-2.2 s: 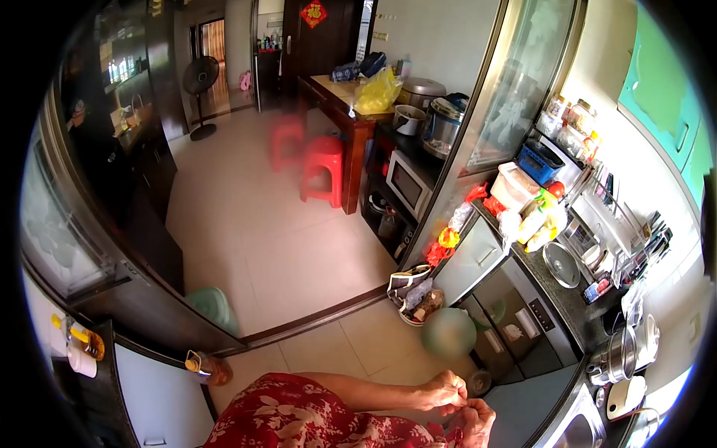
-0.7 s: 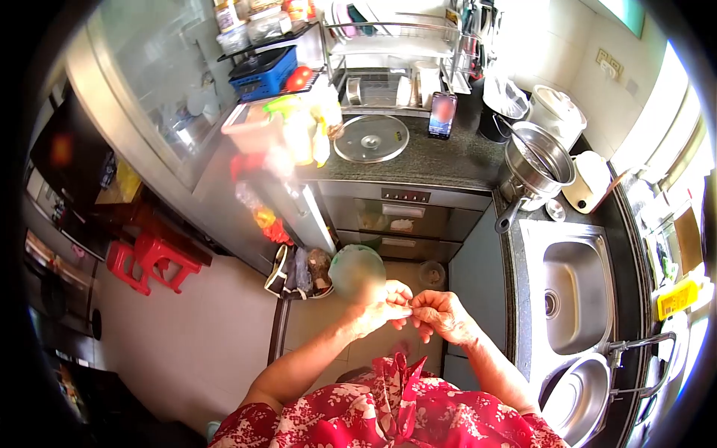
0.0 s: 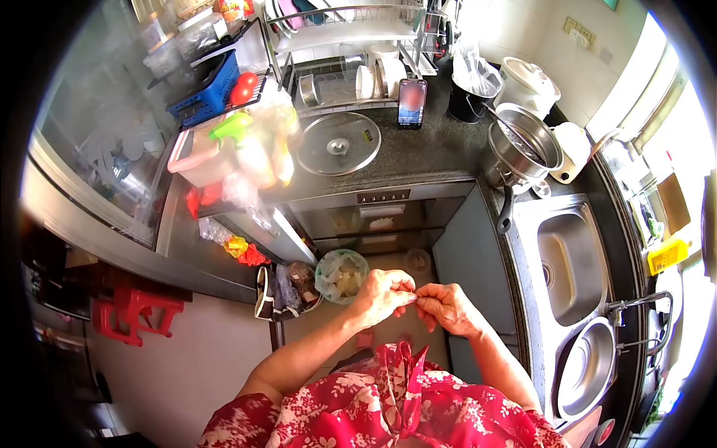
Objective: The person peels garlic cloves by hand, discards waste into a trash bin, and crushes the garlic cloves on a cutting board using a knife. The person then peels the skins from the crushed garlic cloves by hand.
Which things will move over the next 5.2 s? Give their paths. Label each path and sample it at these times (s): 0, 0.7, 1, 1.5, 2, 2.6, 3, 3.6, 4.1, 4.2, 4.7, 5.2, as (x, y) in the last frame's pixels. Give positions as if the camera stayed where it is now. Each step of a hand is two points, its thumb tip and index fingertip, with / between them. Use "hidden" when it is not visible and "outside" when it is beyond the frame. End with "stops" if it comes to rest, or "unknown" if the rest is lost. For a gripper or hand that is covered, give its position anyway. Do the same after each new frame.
small garlic clove: (416, 295) (415, 266) (445, 265) (454, 269) (444, 275) (444, 279) (446, 269) (447, 265) (445, 266) (444, 265) (440, 267) (437, 267)
left hand: (415, 295)/(413, 290) (412, 266)/(415, 262) (443, 267)/(443, 260) (454, 270)/(452, 265) (444, 279)/(443, 274) (441, 282)/(442, 277) (445, 273)/(446, 269) (445, 267)/(445, 263) (440, 265)/(441, 265) stops
right hand: (422, 300)/(417, 306) (422, 265)/(416, 275) (451, 259)/(445, 270) (460, 264)/(455, 273) (450, 269)/(446, 277) (450, 276)/(444, 282) (452, 265)/(447, 272) (453, 263)/(448, 268) (449, 266)/(446, 270) (448, 266)/(446, 270) (442, 268)/(441, 273) (441, 270)/(438, 271)

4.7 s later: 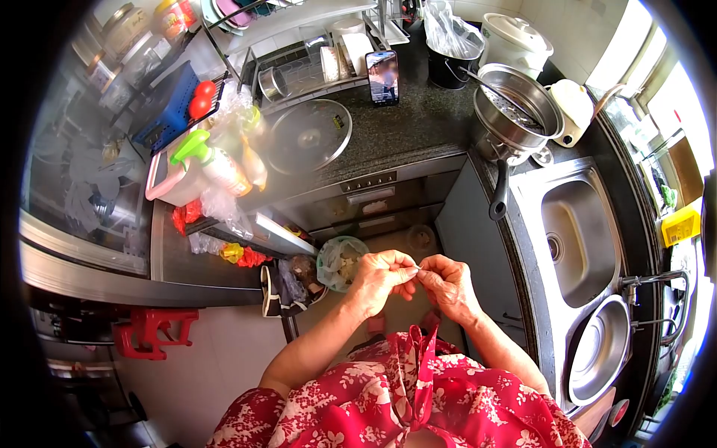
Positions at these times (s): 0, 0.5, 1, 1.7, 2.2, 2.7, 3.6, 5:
right hand: (420, 271)/(421, 275) (419, 273)/(417, 273) (421, 274)/(419, 276) (422, 278)/(421, 284) (422, 280)/(422, 285) (416, 289)/(418, 283) (423, 282)/(421, 284) (423, 284)/(420, 288)

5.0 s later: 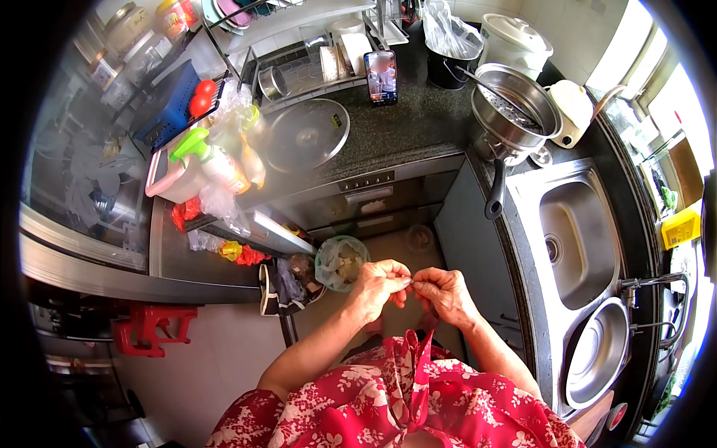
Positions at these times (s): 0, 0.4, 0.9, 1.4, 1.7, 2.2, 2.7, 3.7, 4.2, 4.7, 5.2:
small garlic clove: (411, 281) (412, 283) (412, 280) (413, 277) (411, 278) (407, 264) hidden hidden hidden hidden (564, 447)
right hand: (416, 282)/(413, 286) (417, 283)/(414, 288) (417, 280)/(414, 287) (416, 279)/(416, 279) (418, 276)/(416, 279) (435, 259)/(432, 261) (431, 260)/(425, 260) (441, 325)/(432, 333) (502, 402)/(493, 397) outside outside

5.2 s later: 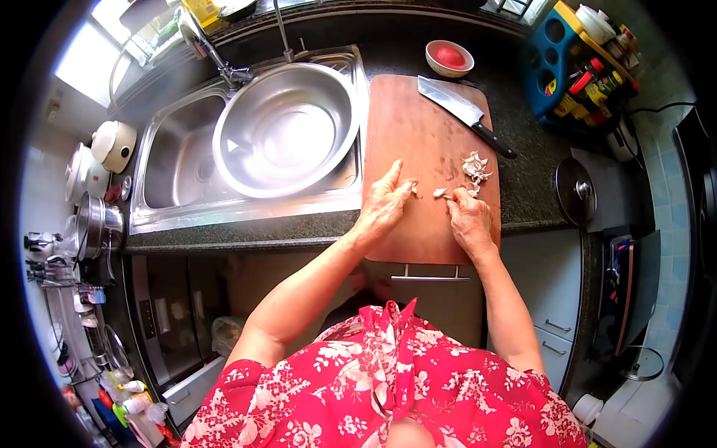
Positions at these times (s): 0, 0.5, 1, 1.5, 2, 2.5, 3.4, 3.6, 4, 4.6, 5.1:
small garlic clove: (449, 197) (446, 203) (426, 199) (443, 212) (450, 216) (417, 218) (404, 210) (399, 213) (395, 214) (407, 211) (413, 218)
left hand: (410, 184)/(402, 167) (408, 180)/(408, 159) (425, 201)/(425, 206) (439, 207)/(436, 213) (450, 207)/(444, 218) (423, 208)/(413, 217) (406, 209)/(396, 217) (402, 211)/(396, 217) (400, 211)/(395, 220) (408, 210)/(402, 219) (412, 217)/(407, 219)
right hand: (450, 200)/(454, 200) (448, 204)/(449, 208) (431, 199)/(432, 208) (446, 213)/(449, 222) (461, 218)/(444, 215) (425, 217)/(415, 215) (408, 212)/(398, 208) (407, 206)/(399, 210) (408, 210)/(401, 214) (415, 208)/(414, 215) (419, 214)/(419, 218)

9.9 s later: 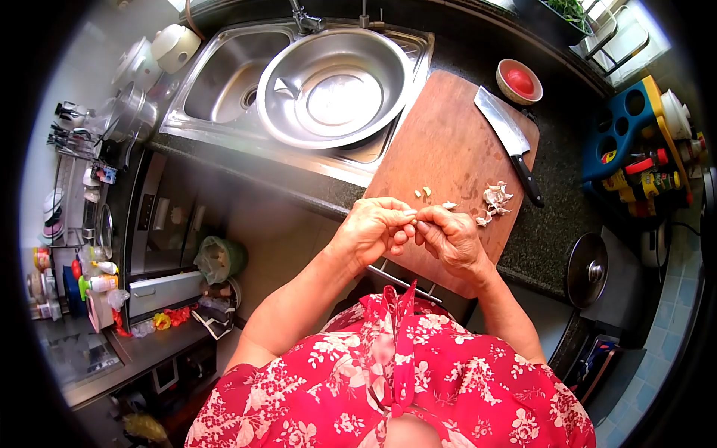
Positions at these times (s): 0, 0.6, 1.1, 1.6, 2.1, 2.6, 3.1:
right hand: (418, 223)/(414, 221) (422, 218)/(416, 222) (420, 217)/(416, 224) (415, 214)/(406, 220) (420, 202)/(417, 212) (417, 216)/(409, 221) (419, 223)/(413, 229)

